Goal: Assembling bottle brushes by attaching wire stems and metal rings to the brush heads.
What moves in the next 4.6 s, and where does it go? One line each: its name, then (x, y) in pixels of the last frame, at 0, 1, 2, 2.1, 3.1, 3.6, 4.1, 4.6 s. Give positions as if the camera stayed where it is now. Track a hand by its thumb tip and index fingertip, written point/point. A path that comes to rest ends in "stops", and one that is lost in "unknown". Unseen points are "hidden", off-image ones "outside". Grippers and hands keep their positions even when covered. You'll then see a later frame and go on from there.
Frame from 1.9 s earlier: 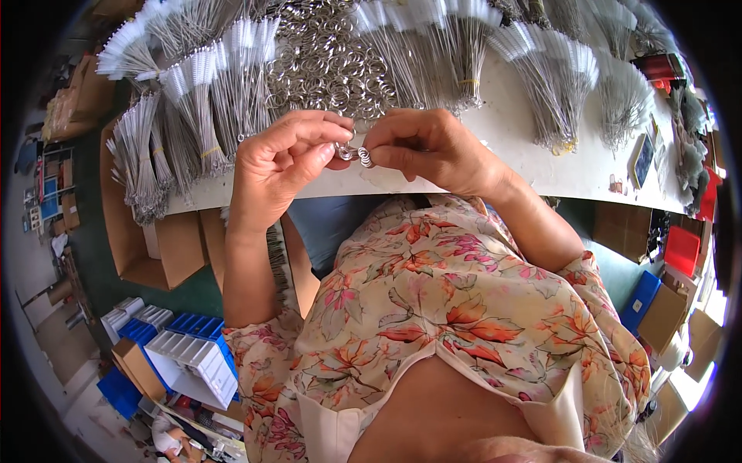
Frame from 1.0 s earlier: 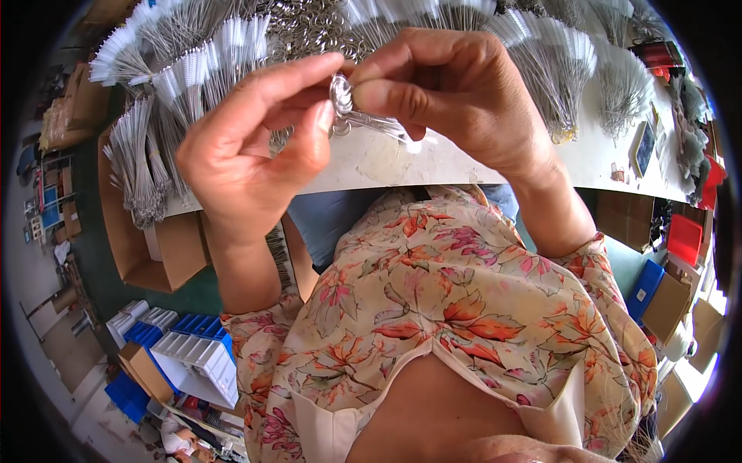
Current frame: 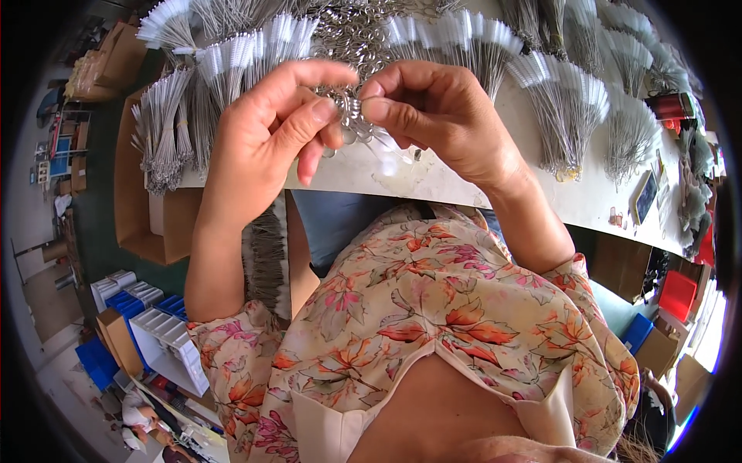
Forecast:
small bunch of white wire brushes: hidden hidden hidden hidden outside (363, 34) (274, 14) (265, 23)
left hand: (326, 99)/(342, 94) (300, 217)/(297, 216) outside/(236, 4) outside/(237, 2) outside (370, 9)/(377, 10) outside (215, 16)/(205, 22)
right hand: (368, 112)/(365, 114) (358, 167)/(358, 163) (444, 42)/(438, 37) (455, 32)/(450, 28) outside outside outside/(485, 4) outside

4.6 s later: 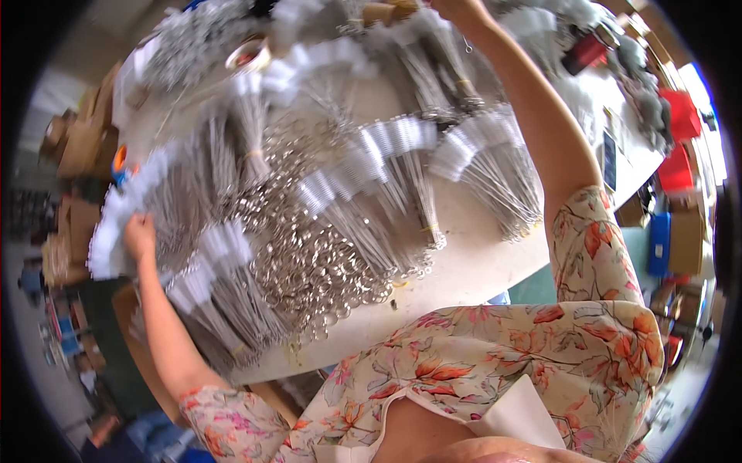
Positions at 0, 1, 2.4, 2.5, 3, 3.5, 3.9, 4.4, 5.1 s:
small bunch of white wire brushes: (204, 265) (202, 291) (429, 291) (466, 252) (430, 302) (498, 250) (363, 280) (411, 301) (346, 312)
metal split ring: hidden hidden hidden hidden hidden hidden (341, 283) (339, 318) (333, 341)
left hand: (148, 210)/(143, 219) (202, 310)/(215, 294) (427, 295)/(432, 288) (427, 301)/(432, 294) (422, 329)/(418, 323) (338, 233)/(335, 228) (326, 286)/(330, 274) (336, 318)/(333, 305) (334, 346)/(316, 337)
right hand: outside outside (433, 231)/(416, 241) (454, 240)/(444, 246) (433, 314)/(430, 316) (447, 278)/(444, 277) (369, 304)/(363, 298) (365, 343)/(357, 337) (348, 344)/(341, 341)

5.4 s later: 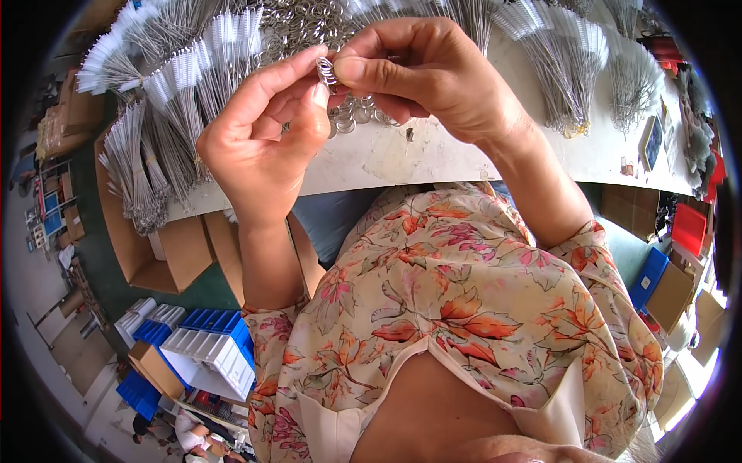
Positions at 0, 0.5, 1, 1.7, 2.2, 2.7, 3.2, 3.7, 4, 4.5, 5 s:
small bunch of white wire brushes: (343, 83) (396, 119) (363, 107) (439, 134) stops
metal split ring: (322, 73) (319, 80) (327, 86) (358, 165) (357, 155) stops
small bunch of white wire brushes: hidden hidden hidden hidden (214, 32) (125, 90) (112, 100) (100, 111) (93, 118) (171, 81) (182, 84)
left hand: (318, 90)/(309, 53) (311, 91)/(317, 56) (321, 99)/(317, 65) (232, 79)/(215, 88) (225, 68)/(223, 73) (141, 97)/(144, 99) (161, 142)/(161, 146) (141, 158)/(142, 163) (108, 147)/(105, 134) (166, 98)/(178, 90) (184, 105)/(197, 99)
right hand: (340, 67)/(340, 83) (357, 81)/(349, 99) (351, 80)/(345, 92) (385, 154)/(375, 150) (393, 28)/(402, 15) (464, 11)/(464, 10) outside/(475, 0) (592, 63)/(591, 59) (624, 52)/(620, 50) (650, 110)/(645, 120) (620, 68)/(630, 86)

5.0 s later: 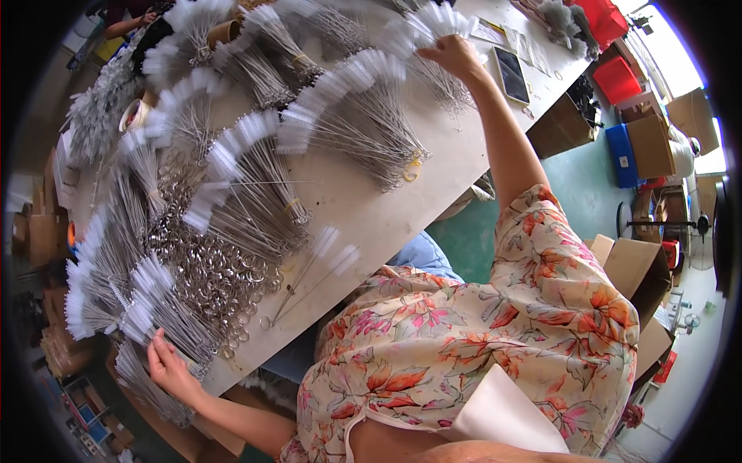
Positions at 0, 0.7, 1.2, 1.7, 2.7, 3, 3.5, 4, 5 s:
small bunch of white wire brushes: (310, 275) (310, 275) (310, 275) (310, 275) (302, 262) (263, 309) (276, 320) (256, 310) (244, 324)
metal split ring: (264, 323) (264, 323) hidden hidden (259, 317) (237, 333) (215, 341) (201, 343) (196, 361)
small bunch of white wire brushes: (146, 326) (159, 322) (204, 233) (267, 267) (346, 254) (298, 283) (250, 322) (224, 330) (232, 345)
left hand: (155, 340)/(161, 331) (168, 330)/(177, 316) (233, 245)/(220, 235) (243, 291)/(187, 290) (265, 315)/(261, 319) (239, 330)/(232, 321) (230, 332)/(209, 318) (205, 334)/(185, 309) (198, 345)/(198, 331)
right hand: (418, 56)/(441, 59) (464, 26)/(471, 24) (215, 258)/(205, 249) (232, 242)/(230, 254) (339, 265)/(333, 264) (268, 325)/(265, 324) (244, 321)/(247, 323) (228, 327)/(221, 316) (222, 344)/(219, 335)

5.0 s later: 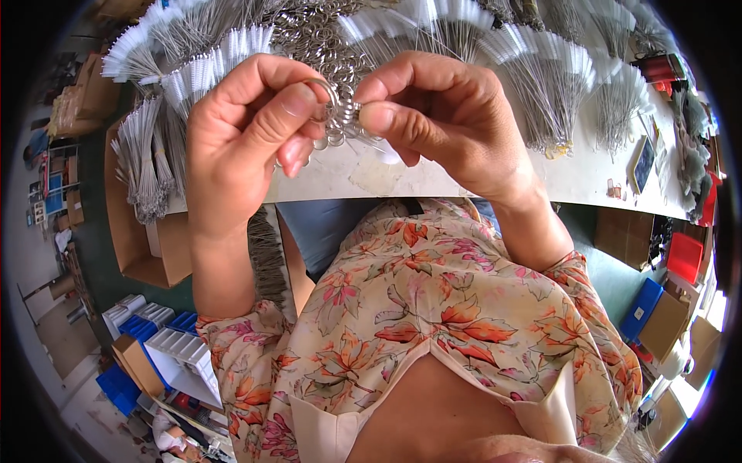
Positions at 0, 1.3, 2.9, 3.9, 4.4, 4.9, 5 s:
small bunch of white wire brushes: hidden hidden hidden outside (224, 6) (218, 109) (224, 109)
left hand: (320, 98)/(330, 86) (263, 223)/(262, 224) (210, 15)/(202, 19) outside (227, 10)/(237, 14) (207, 121)/(228, 120) (216, 117)/(238, 121)
right hand: (370, 117)/(362, 110) (330, 167)/(327, 160) outside outside outside outside outside

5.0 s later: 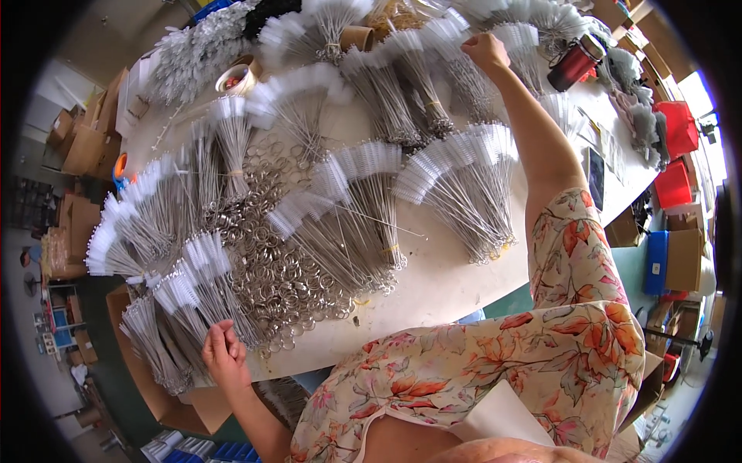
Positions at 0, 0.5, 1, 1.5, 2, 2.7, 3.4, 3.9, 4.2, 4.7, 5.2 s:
small bunch of white wire brushes: (213, 318) (255, 215) (374, 320) (456, 273) (470, 268) (368, 325) (310, 339) (348, 350) (347, 360) (291, 362) (295, 352)
metal split ring: hidden hidden hidden hidden hidden hidden (285, 333) (296, 346) (294, 356) (283, 355) (282, 347)
left hand: (211, 327)/(228, 325) (304, 244)/(307, 225) (374, 296)/(370, 294) (385, 329)/(380, 317) (307, 315)/(299, 315) (260, 295)/(255, 290) (266, 340)/(281, 331) (287, 341)/(288, 335) (292, 359)/(283, 345) (286, 360)/(268, 348) (270, 348)/(266, 328)
right hand: (465, 47)/(466, 44) (391, 103)/(356, 119) (369, 239)/(350, 247) (426, 287)/(424, 284) (414, 300)/(413, 294) (329, 326)/(325, 324) (309, 343)/(303, 336) (320, 366)/(311, 362) (315, 369)/(308, 367) (293, 364)/(293, 365) (301, 352)/(300, 348)

